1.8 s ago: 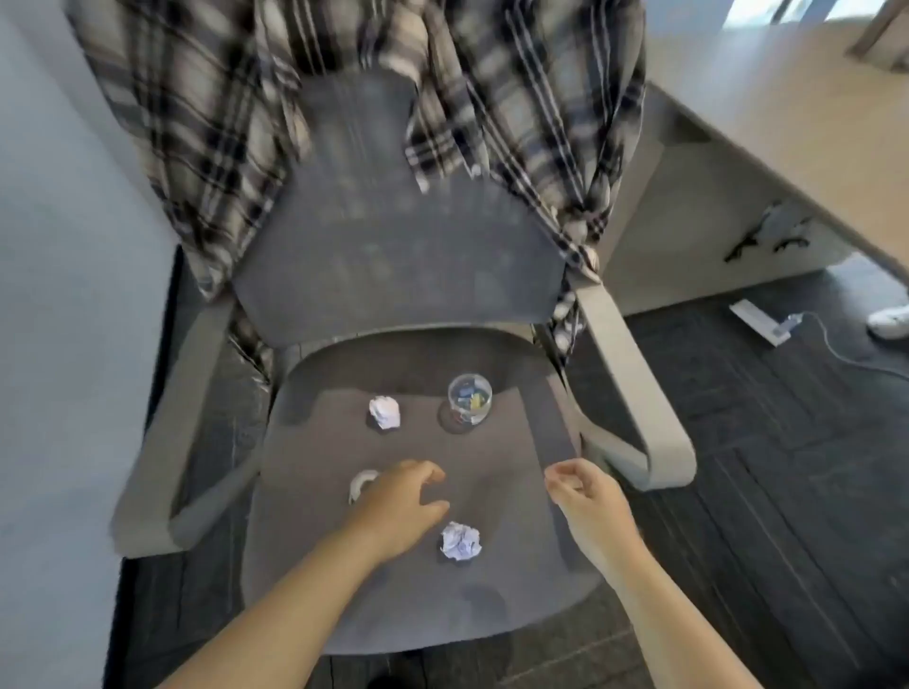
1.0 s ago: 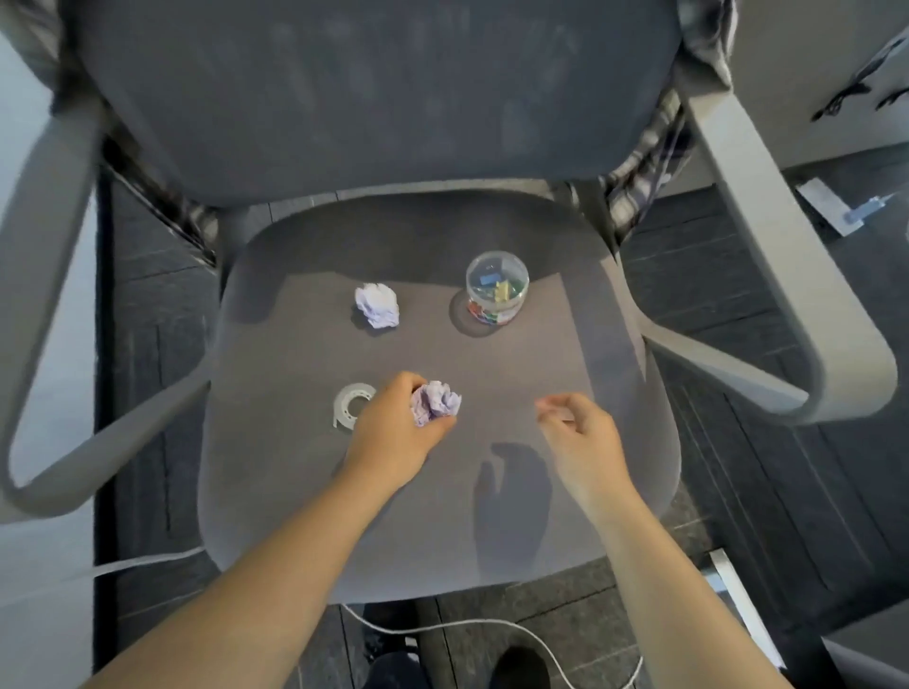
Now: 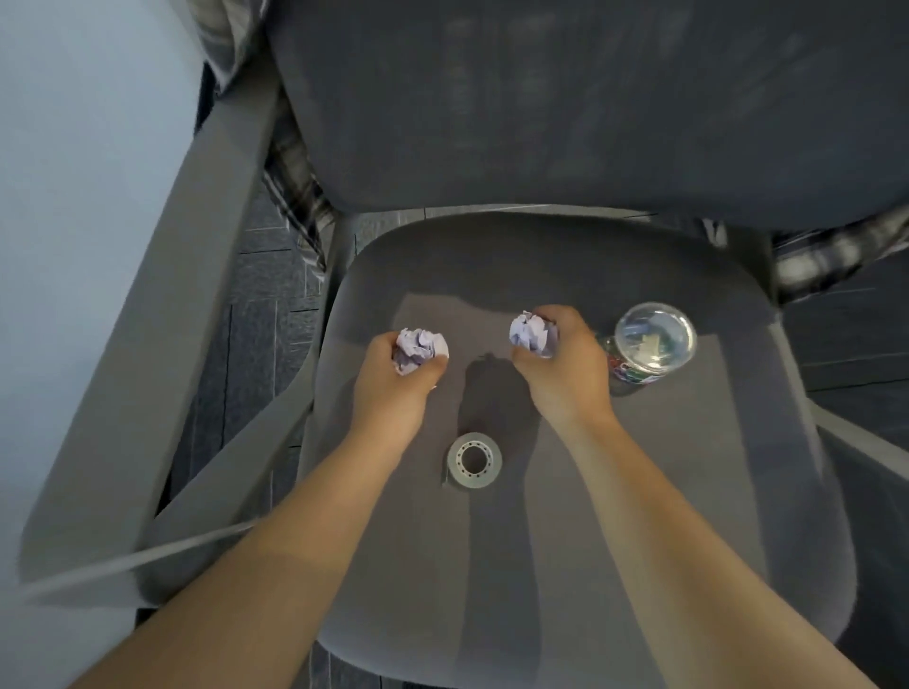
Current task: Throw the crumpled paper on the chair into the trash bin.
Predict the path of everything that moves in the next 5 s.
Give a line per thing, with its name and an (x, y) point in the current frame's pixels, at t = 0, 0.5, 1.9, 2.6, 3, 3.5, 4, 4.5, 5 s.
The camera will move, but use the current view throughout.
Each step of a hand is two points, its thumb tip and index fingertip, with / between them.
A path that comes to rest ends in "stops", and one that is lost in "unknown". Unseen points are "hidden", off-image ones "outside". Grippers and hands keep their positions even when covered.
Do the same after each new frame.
crumpled paper ball: (419, 349) outside hidden outside outside hidden hidden hidden hidden
crumpled paper ball: (533, 334) outside hidden outside hidden hidden hidden hidden hidden
left hand: (440, 347)/(425, 336) (883, 387)/(828, 330) outside outside outside unknown
right hand: (520, 340)/(526, 310) outside unknown

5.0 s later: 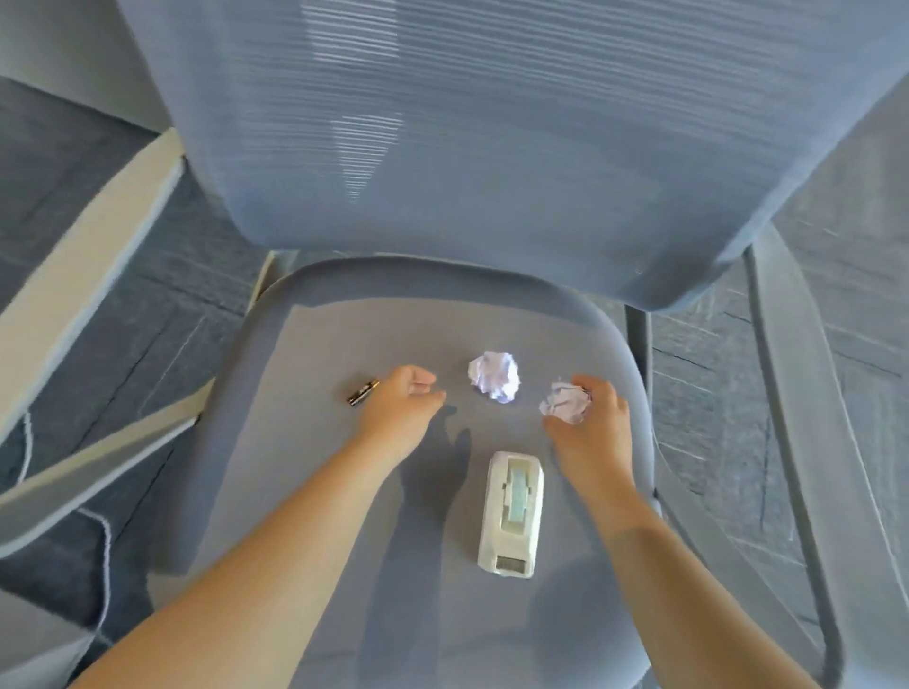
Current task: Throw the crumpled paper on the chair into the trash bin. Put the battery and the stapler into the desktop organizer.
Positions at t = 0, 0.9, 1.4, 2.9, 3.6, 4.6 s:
crumpled paper ball: (565, 402) (520, 332) outside hidden hidden hidden
crumpled paper ball: (494, 375) (423, 326) outside outside outside outside
left hand: (437, 386)/(430, 372) (433, 325)/(414, 299) outside outside outside (362, 492)/(368, 480)
right hand: (550, 414)/(568, 375) (499, 341)/(524, 300) outside outside outside (476, 493)/(538, 462)

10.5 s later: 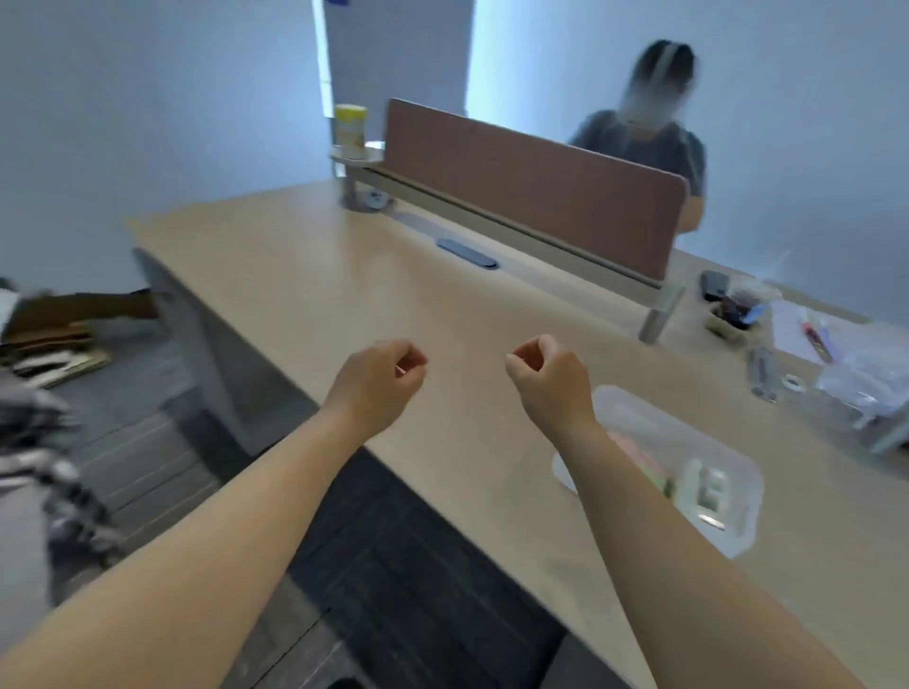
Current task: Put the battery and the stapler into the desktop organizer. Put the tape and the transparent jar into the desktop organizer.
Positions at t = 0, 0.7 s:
left hand: (423, 356)/(427, 353) outside
right hand: (508, 351)/(512, 358) outside

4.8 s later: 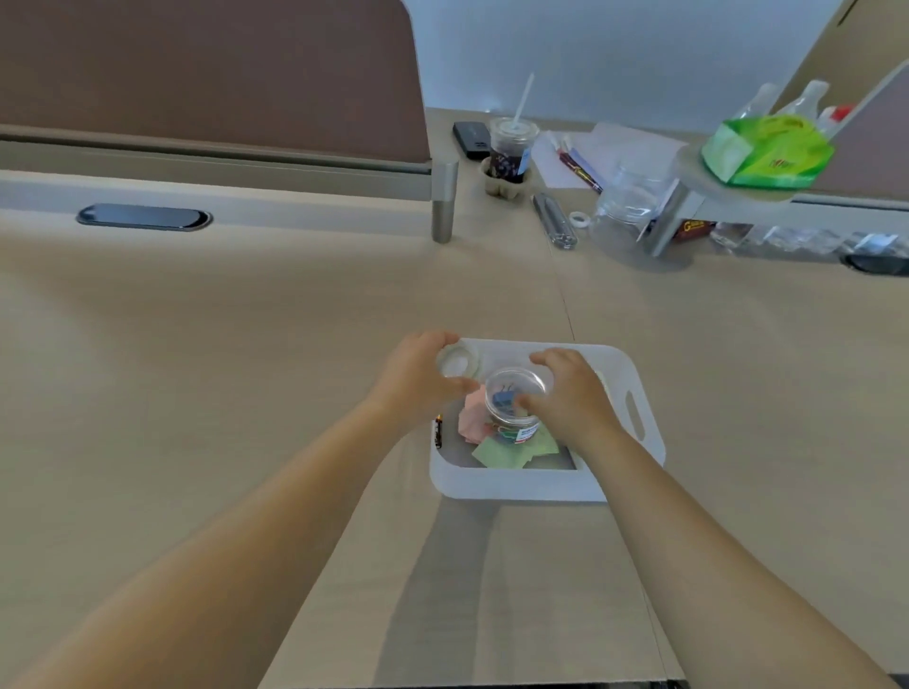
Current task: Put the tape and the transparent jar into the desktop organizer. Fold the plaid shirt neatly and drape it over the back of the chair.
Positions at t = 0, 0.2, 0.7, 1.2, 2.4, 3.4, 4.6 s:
small roll of tape: (457, 362) (512, 366) (536, 391) (536, 391) hidden hidden hidden
left hand: (475, 378)/(457, 332) (523, 379)/(510, 329) (520, 360)/(511, 333) outside unknown
right hand: (517, 390)/(530, 347) (586, 368)/(591, 340) (620, 372)/(615, 356) (340, 614)/(338, 612) unknown

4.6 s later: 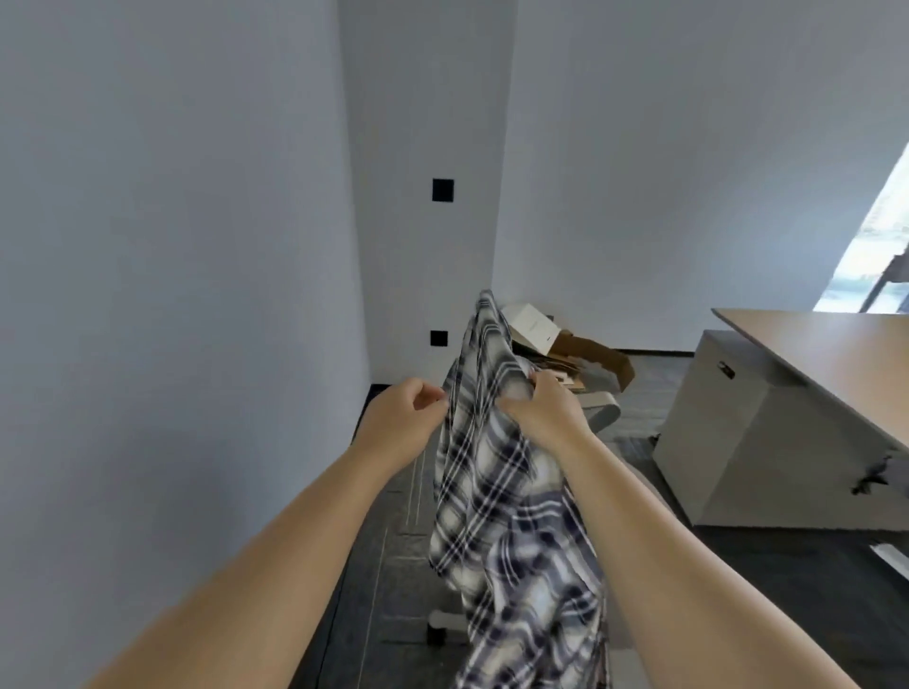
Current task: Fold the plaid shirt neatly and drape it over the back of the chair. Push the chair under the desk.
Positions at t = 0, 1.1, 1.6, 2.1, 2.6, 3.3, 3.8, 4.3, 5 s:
grey office chair with plaid shirt: (518, 519) (591, 543) (621, 548) (705, 554) (816, 525) outside outside outside outside
left hand: (445, 393)/(446, 387) (593, 415)/(551, 384) (643, 424)/(587, 394) (716, 412)/(697, 372) (841, 399)/(822, 365) outside outside outside unknown
right hand: (495, 394)/(525, 376) (619, 437)/(695, 451) (667, 453)/(755, 475) (769, 441)/(849, 461) (900, 425)/outside outside outside outside unknown

